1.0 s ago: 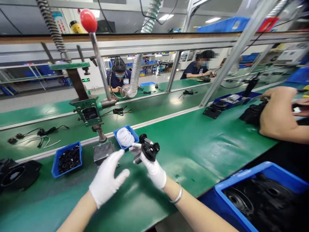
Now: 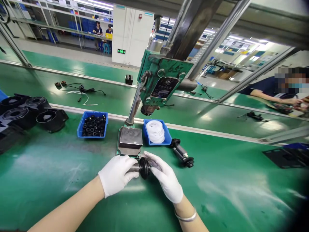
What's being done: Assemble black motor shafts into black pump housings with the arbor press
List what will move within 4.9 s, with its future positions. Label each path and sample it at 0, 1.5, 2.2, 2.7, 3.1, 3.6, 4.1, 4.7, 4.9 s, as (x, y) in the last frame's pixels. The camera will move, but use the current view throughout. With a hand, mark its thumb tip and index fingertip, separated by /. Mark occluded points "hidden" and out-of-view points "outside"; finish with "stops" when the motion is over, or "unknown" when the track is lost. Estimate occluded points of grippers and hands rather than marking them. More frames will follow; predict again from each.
black motor shaft with impeller disc: (139, 168) (139, 171) (141, 178) (139, 178) (150, 165) (151, 166) (151, 169) (152, 166) (153, 165)
small black bushing: hidden hidden hidden hidden hidden (100, 137) (134, 160) (135, 156) (134, 157)
left hand: (137, 174)/(136, 168) (137, 174)/(135, 170) (134, 174)/(133, 173) (136, 175)/(132, 175) (101, 134)/(101, 129) (111, 141)/(106, 137) (134, 152)/(134, 161) (140, 159)/(134, 149) (140, 160)/(135, 152)
right hand: (151, 167)/(146, 153) (147, 178)/(146, 165) (147, 183)/(143, 176) (148, 185)/(143, 179) (156, 168)/(159, 161) (156, 172)/(159, 163) (159, 177)/(162, 168) (160, 175)/(163, 165) (160, 174)/(163, 164)

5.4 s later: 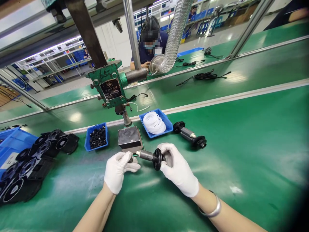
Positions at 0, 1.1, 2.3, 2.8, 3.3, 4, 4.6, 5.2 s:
black motor shaft with impeller disc: (152, 157) (148, 162) (150, 162) (150, 162) (150, 157) (151, 160) (165, 170) (139, 193)
small black bushing: (130, 160) (133, 160) (135, 158) (136, 159) (138, 154) (138, 157) (150, 160) hidden
black pump housing: (67, 143) (67, 143) (67, 143) (67, 143) (65, 148) (108, 176) (107, 177) (109, 196)
left hand: (132, 152)/(132, 158) (134, 156)/(134, 154) (138, 168)/(135, 146) (124, 167)/(117, 141) (70, 152)/(69, 152) (114, 178)/(113, 176) (114, 175)/(113, 170) (105, 184)/(109, 176)
right hand: (160, 162)/(161, 153) (161, 167)/(157, 158) (162, 170)/(159, 159) (158, 165)/(157, 159) (155, 158)/(157, 152) (157, 165)/(163, 156) (180, 178)/(176, 163) (152, 202)/(150, 192)

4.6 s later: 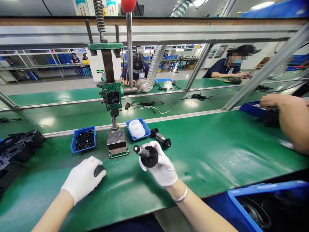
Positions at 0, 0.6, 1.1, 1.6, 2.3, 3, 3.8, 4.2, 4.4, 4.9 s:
black motor shaft with impeller disc: (146, 154) (126, 177) (125, 179) (123, 169) (125, 170) (126, 166) (140, 157) (141, 159) (138, 158) (128, 168)
black pump housing: (96, 173) (102, 181) (111, 180) (121, 176) (124, 175) (126, 175) (140, 164) (142, 167) (139, 166) (128, 175)
left hand: (103, 169)/(101, 167) (99, 171)/(102, 166) (111, 179)/(112, 170) (117, 155)/(122, 155) (129, 185)/(113, 152) (134, 186)/(116, 156) (117, 171)/(112, 152) (119, 172)/(119, 157) (119, 172)/(121, 158) (126, 199)/(119, 155)
right hand: (155, 156)/(152, 150) (135, 183)/(135, 174) (131, 188)/(126, 176) (122, 175)/(120, 163) (122, 180)/(119, 156) (122, 191)/(118, 171) (137, 177)/(135, 165) (141, 177)/(135, 166) (139, 175)/(133, 165) (131, 179)/(129, 158)

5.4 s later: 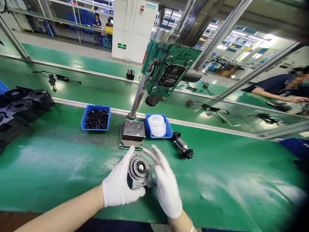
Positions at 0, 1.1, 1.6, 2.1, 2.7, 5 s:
black motor shaft with impeller disc: (141, 168) hidden hidden hidden (144, 166) (151, 170)
black pump housing: (139, 173) (151, 195) (148, 192) (144, 180) (142, 172) (149, 177)
left hand: (139, 189)/(131, 146) (157, 206)/(164, 183) (154, 206)/(157, 175) (149, 195)/(149, 165) (147, 185)/(138, 149) (149, 188)/(146, 150)
right hand: (160, 167)/(155, 156) (128, 171)/(122, 159) (129, 165)/(128, 162) (128, 148)/(127, 144) (179, 176)/(166, 165) (202, 189)/(182, 183)

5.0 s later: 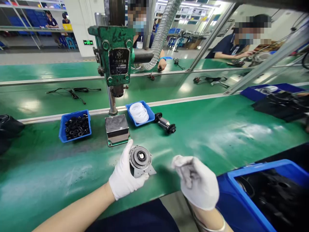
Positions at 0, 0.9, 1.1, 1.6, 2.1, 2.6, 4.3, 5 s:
black motor shaft with impeller disc: (141, 156) (135, 155) (137, 155) (137, 154) (137, 156) (134, 156) hidden hidden
white sealing ring: hidden hidden (140, 106) (135, 141) (137, 155) (134, 157) hidden hidden
black pump cover with spout: hidden hidden hidden hidden hidden hidden outside (244, 171)
left hand: (143, 173)/(132, 140) (137, 170)/(126, 145) (135, 170)/(126, 145) (128, 158)/(124, 137) (124, 162)/(128, 160) (126, 167)/(129, 169) unknown
right hand: (183, 155)/(168, 156) (141, 106)/(138, 105) (142, 107)/(141, 107) (146, 134)/(141, 136) (141, 178)/(143, 154) (139, 173)/(143, 161) outside (236, 162)/(239, 161)

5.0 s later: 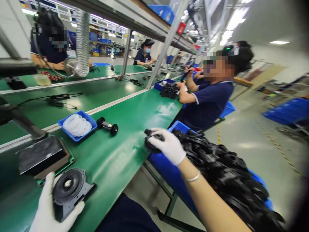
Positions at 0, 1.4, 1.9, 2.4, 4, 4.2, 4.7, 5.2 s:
black pump housing: hidden (67, 201) (63, 202) (62, 204) (29, 147) (28, 145) (25, 142) (42, 202)
black pump cover with spout: (154, 141) (65, 181) (66, 182) (65, 184) (24, 134) (25, 133) (22, 132) (40, 189)
right hand: (150, 138)/(152, 136) (58, 184)/(59, 171) stops

